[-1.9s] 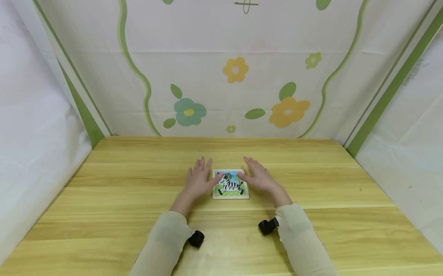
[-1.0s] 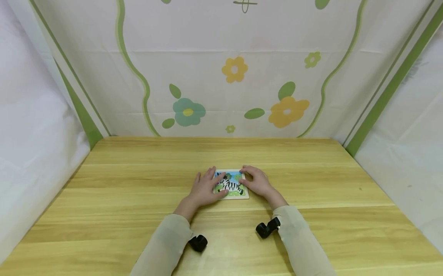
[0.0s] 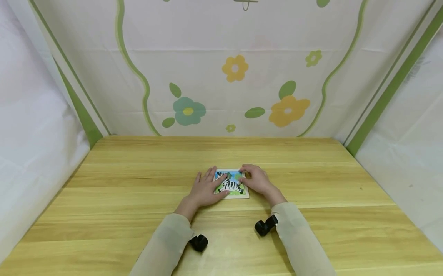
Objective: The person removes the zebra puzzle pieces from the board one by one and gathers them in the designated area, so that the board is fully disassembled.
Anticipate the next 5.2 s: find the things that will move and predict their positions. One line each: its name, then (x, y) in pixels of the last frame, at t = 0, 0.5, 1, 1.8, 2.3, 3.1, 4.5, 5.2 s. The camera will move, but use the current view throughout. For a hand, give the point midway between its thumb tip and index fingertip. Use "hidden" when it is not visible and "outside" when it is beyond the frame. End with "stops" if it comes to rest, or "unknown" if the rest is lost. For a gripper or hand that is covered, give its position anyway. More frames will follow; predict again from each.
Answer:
light blue and green puzzle piece: (239, 175) (238, 174) (239, 173) (239, 173) (240, 173) (262, 159) (298, 163) (300, 169)
right hand: (239, 176) (239, 176) (240, 173) (240, 174) (242, 173) (266, 160) (302, 164) (305, 169)

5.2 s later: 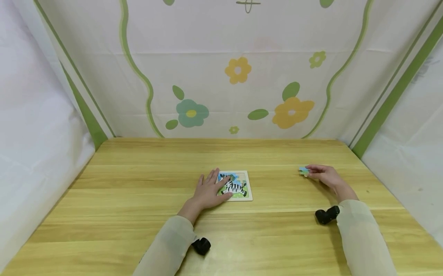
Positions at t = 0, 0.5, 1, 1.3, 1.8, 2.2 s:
right hand: (309, 171) (308, 174) (308, 170) (305, 163) (285, 157) (268, 157)

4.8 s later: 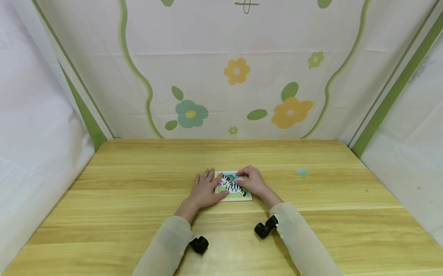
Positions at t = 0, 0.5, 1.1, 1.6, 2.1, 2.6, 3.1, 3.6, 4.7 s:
blue puzzle piece with zebra mane: (233, 177) (232, 177) (232, 176) (232, 176) (233, 176) (233, 175) (240, 167) (265, 161) (290, 165)
right hand: (235, 180) (236, 180) (235, 176) (234, 177) (234, 176) (235, 175) (243, 169) (269, 162) (295, 166)

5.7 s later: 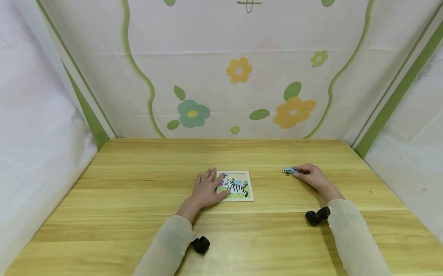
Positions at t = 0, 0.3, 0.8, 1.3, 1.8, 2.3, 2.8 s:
right hand: (295, 171) (295, 172) (294, 172) (294, 171) (293, 167) (274, 159) (249, 162)

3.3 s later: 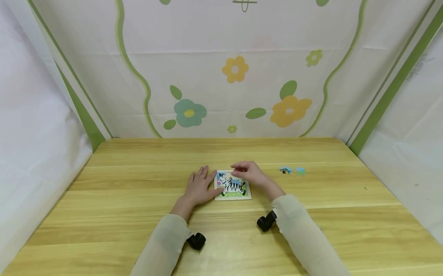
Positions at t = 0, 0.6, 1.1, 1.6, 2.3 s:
right hand: (231, 171) (225, 180) (224, 180) (224, 179) (222, 174)

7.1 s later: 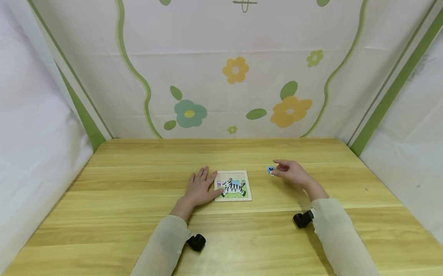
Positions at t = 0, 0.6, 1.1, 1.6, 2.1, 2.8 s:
right hand: (274, 167) (253, 175) (244, 184) stops

